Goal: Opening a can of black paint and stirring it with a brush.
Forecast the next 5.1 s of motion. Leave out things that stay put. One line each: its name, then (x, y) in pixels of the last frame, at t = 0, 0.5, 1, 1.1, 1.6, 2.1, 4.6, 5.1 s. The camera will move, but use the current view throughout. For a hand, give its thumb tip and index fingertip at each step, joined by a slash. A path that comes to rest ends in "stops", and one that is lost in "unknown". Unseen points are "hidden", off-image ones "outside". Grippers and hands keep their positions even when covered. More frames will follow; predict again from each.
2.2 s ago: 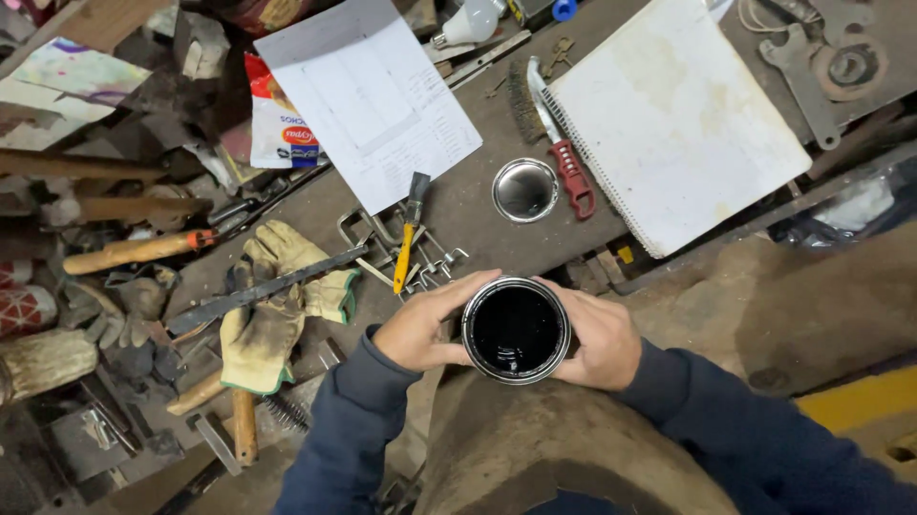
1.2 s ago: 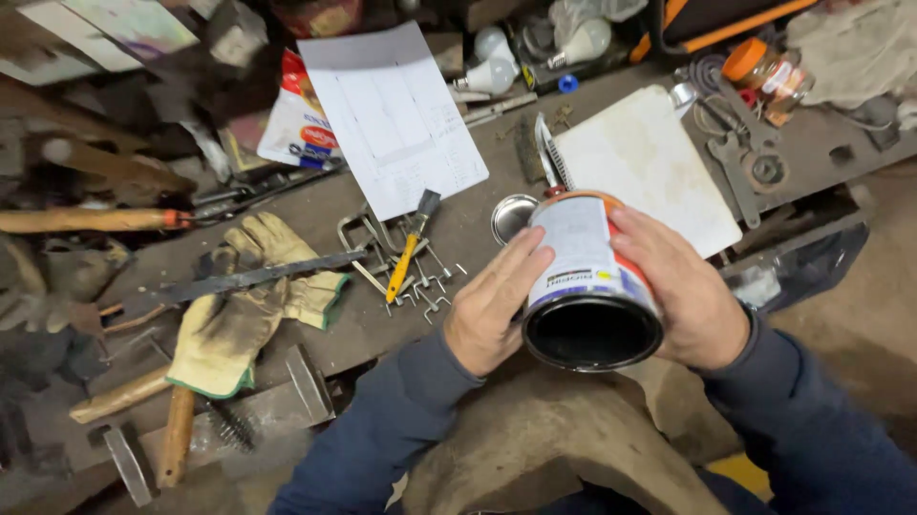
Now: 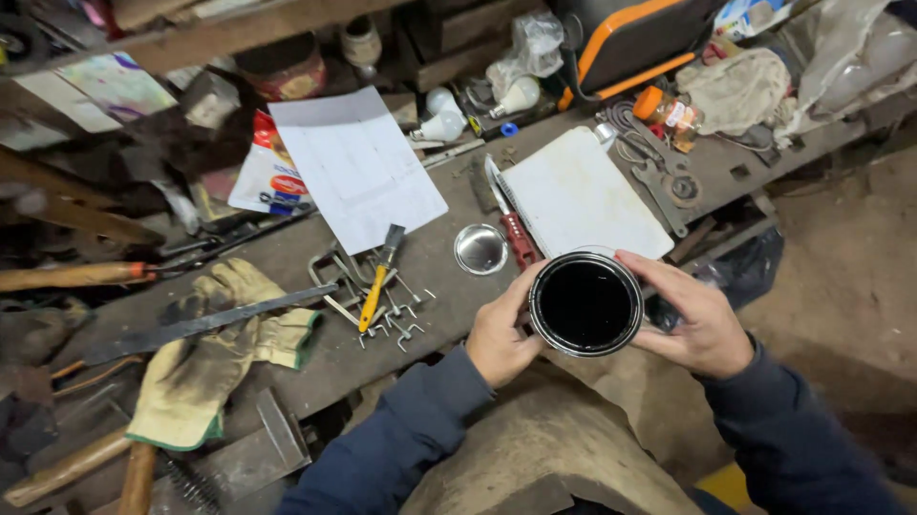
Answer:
open can of black paint: (585, 302) (580, 326) (548, 345) (546, 343) (531, 357) (458, 405) hidden hidden
left hand: (554, 330)/(544, 259) (541, 355)/(545, 282) (518, 376)/(522, 305) (512, 379)/(514, 308) (491, 380)/(498, 313) (439, 490)/(395, 435) outside outside
right hand: (625, 333)/(626, 256) (607, 362)/(613, 286) (574, 386)/(579, 309) (563, 392)/(575, 315) (525, 412)/(535, 326) (479, 452)/(445, 374) unknown

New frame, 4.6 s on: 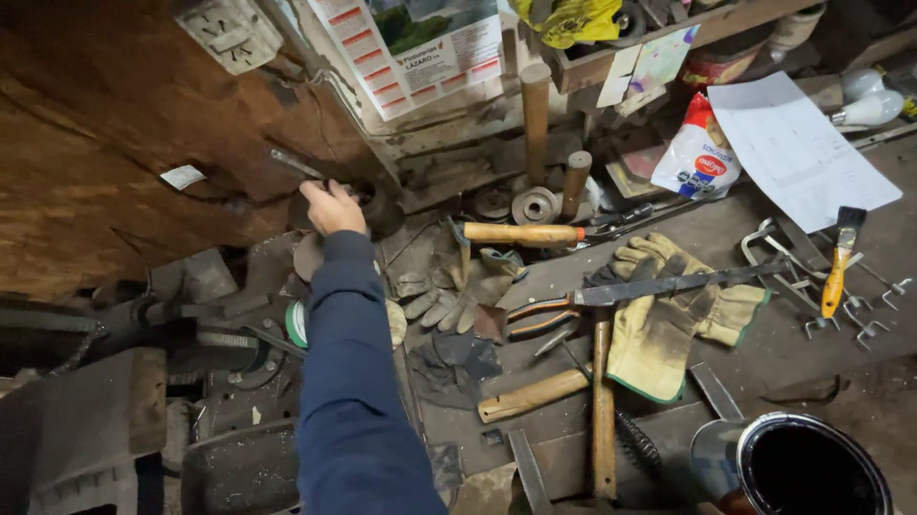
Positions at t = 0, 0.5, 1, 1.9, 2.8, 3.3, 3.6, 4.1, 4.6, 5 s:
thin paint-stained stirring stick: hidden hidden (339, 219) outside outside outside outside outside outside outside
left hand: (336, 179)/(329, 183) (349, 176)/(329, 174) (306, 217)/(312, 215) outside outside outside outside outside outside outside

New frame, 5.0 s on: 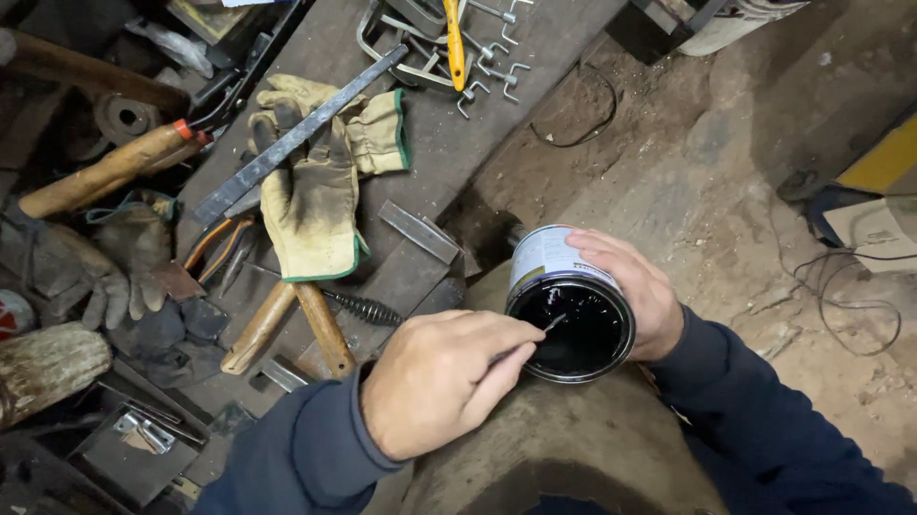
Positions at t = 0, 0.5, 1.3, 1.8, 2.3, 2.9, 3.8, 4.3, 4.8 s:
open can of black paint: (569, 308) (585, 297) (674, 288) (719, 316) outside outside outside outside outside
thin paint-stained stirring stick: (533, 338) (509, 347) (634, 342) (686, 376) (872, 310) outside outside outside outside
left hand: (525, 356)/(532, 336) (497, 362)/(504, 337) (620, 367)/(630, 343) (672, 393)/(684, 374) (837, 312)/(847, 303) outside outside outside outside
right hand: (563, 318)/(585, 253) (580, 298)/(610, 245) (670, 288)/(719, 240) (728, 311)/(782, 287) outside outside outside outside outside

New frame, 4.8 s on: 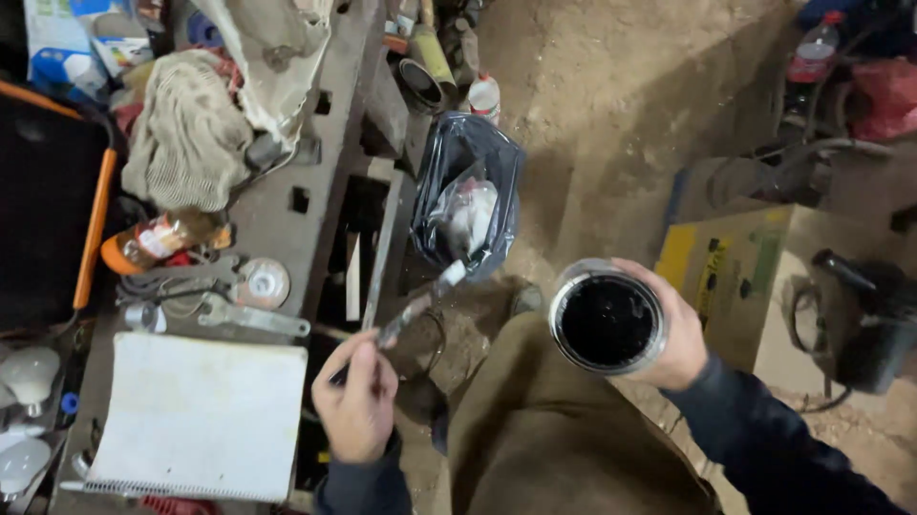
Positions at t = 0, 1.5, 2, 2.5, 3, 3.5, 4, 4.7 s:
open can of black paint: (606, 318) (599, 208) (612, 190) (609, 183) (610, 184) (608, 188) (614, 184) (626, 165)
thin paint-stained stirring stick: (401, 319) (591, 194) (599, 189) (587, 171) (593, 167) (578, 188) (529, 218) (532, 230)
left hand: (371, 341)/(380, 327) (559, 249)/(565, 219) (576, 225)/(579, 203) (566, 214)/(570, 190) (567, 205)/(566, 183) (550, 223)/(550, 203) (522, 235)/(529, 221) (491, 232)/(512, 232)
right hand: (598, 359)/(630, 268) (587, 245)/(637, 151) (596, 229)/(645, 132) (600, 220)/(644, 129) (602, 212)/(644, 133) (611, 202)/(645, 139) (626, 195)/(659, 138) (636, 171)/(684, 114)

